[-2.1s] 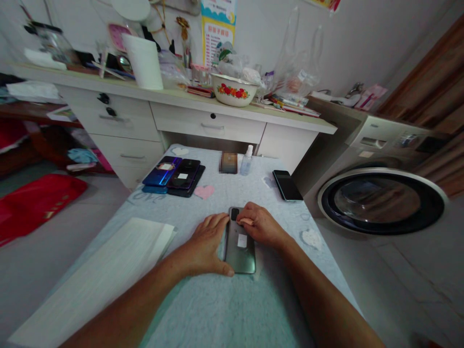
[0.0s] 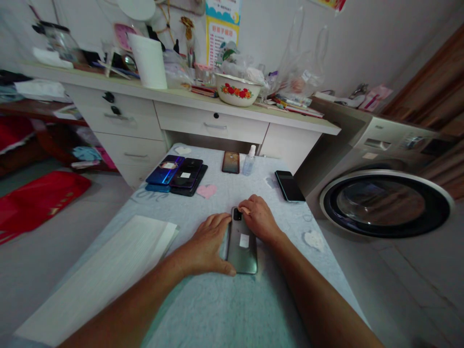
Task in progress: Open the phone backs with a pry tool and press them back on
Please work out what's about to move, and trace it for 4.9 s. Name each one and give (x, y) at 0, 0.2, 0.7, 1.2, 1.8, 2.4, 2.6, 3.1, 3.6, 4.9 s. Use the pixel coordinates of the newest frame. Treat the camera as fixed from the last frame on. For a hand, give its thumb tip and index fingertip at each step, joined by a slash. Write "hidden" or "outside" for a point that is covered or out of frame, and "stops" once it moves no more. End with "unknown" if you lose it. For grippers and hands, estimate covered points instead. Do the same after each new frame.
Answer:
small orange wiping cloth: (244, 210) (247, 214) (248, 224) (246, 210) (237, 205) (255, 206) (252, 205) (237, 206) (248, 206) (240, 205)
right hand: (241, 209)/(238, 211) (244, 212)/(241, 214) (246, 226)/(241, 227) (243, 209)/(240, 211) (233, 205)/(231, 207) (251, 206)/(249, 212) (248, 206)/(246, 210) (233, 204)/(231, 208) (246, 205)/(244, 209) (236, 205)/(235, 208)

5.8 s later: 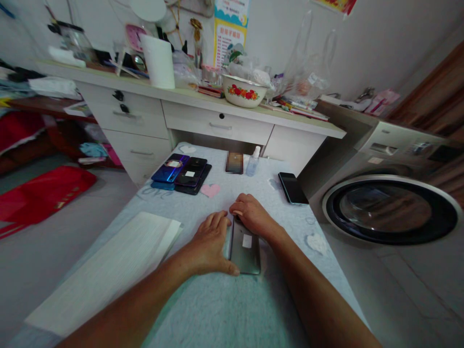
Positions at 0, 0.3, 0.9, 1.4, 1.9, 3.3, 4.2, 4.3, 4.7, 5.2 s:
small orange wiping cloth: (237, 213) (237, 211) (238, 226) (239, 230) (242, 212) (247, 212) (239, 232) (238, 229) (235, 226) (237, 244)
right hand: (231, 211)/(231, 216) (232, 208)/(232, 213) (232, 224)/(229, 228) (234, 229)/(231, 232) (240, 210)/(236, 211) (244, 211)/(241, 209) (231, 230)/(232, 235) (231, 226)/(231, 229) (229, 223)/(229, 224) (229, 244)/(231, 250)

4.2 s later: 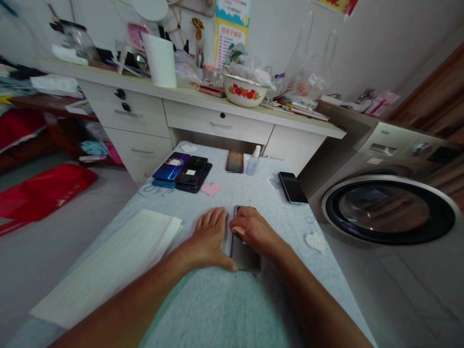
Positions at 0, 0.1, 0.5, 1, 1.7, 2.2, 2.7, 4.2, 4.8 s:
small orange wiping cloth: (239, 230) (238, 227) (235, 224) (237, 241) (245, 226) (247, 245) (251, 222) (251, 228) (255, 244)
right hand: (232, 227)/(232, 233) (231, 224)/(231, 227) (229, 221)/(230, 222) (229, 241)/(231, 248) (239, 223)/(236, 227) (242, 244)/(241, 255) (247, 219)/(243, 220) (245, 226)/(242, 226) (250, 244)/(246, 254)

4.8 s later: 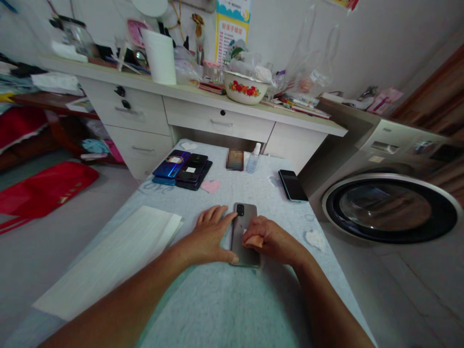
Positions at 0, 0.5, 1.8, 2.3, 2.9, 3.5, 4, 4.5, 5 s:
small orange wiping cloth: (254, 241) (255, 225) (253, 214) (251, 206) (250, 204) (246, 202) (245, 202) (250, 203) (260, 204)
right hand: (249, 241)/(245, 250) (249, 224)/(246, 224) (248, 212)/(245, 215) (247, 204)/(245, 209) (246, 204)/(244, 207) (242, 199)/(241, 206) (243, 199)/(241, 205) (247, 200)/(245, 206) (256, 204)/(256, 208)

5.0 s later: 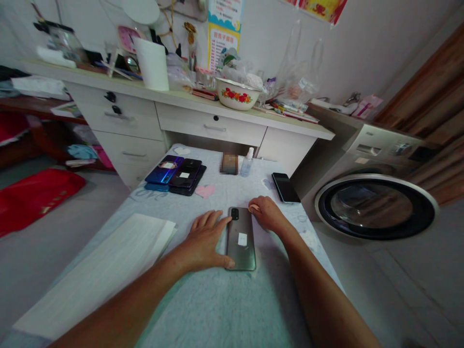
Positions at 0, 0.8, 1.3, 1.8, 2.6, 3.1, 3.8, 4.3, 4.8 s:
small orange wiping cloth: (254, 207) (257, 225) (259, 233) (255, 215) (245, 222) (247, 213) (241, 230) (235, 221) (237, 234)
right hand: (251, 207)/(250, 212) (255, 230)/(253, 231) (258, 243)/(256, 243) (250, 214)/(250, 215) (241, 220)/(239, 224) (243, 211)/(242, 213) (237, 228)/(234, 232) (231, 218)/(229, 220) (231, 232)/(227, 236)

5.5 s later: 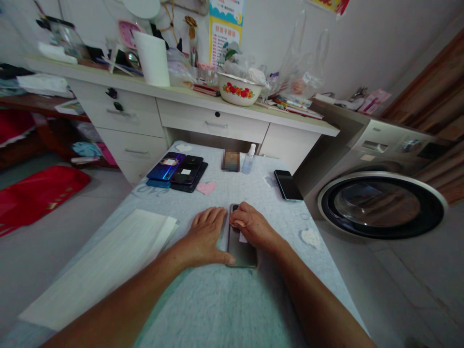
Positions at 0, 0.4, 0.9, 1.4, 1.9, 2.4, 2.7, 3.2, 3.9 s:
small orange wiping cloth: (237, 223) (241, 226) (236, 222) (236, 221) (233, 227) (234, 220) (232, 230) (232, 227) (237, 247)
left hand: (232, 261)/(229, 211) (232, 261)/(229, 211) (233, 261)/(228, 212) (233, 264)/(228, 212) (230, 270)/(226, 212) stops
right hand: (234, 222)/(231, 228) (236, 228)/(233, 229) (235, 221)/(231, 223) (233, 221)/(230, 219) (230, 226)/(228, 228) (230, 220)/(228, 218) (229, 229)/(227, 232) (230, 227)/(227, 229) (230, 248)/(230, 255)

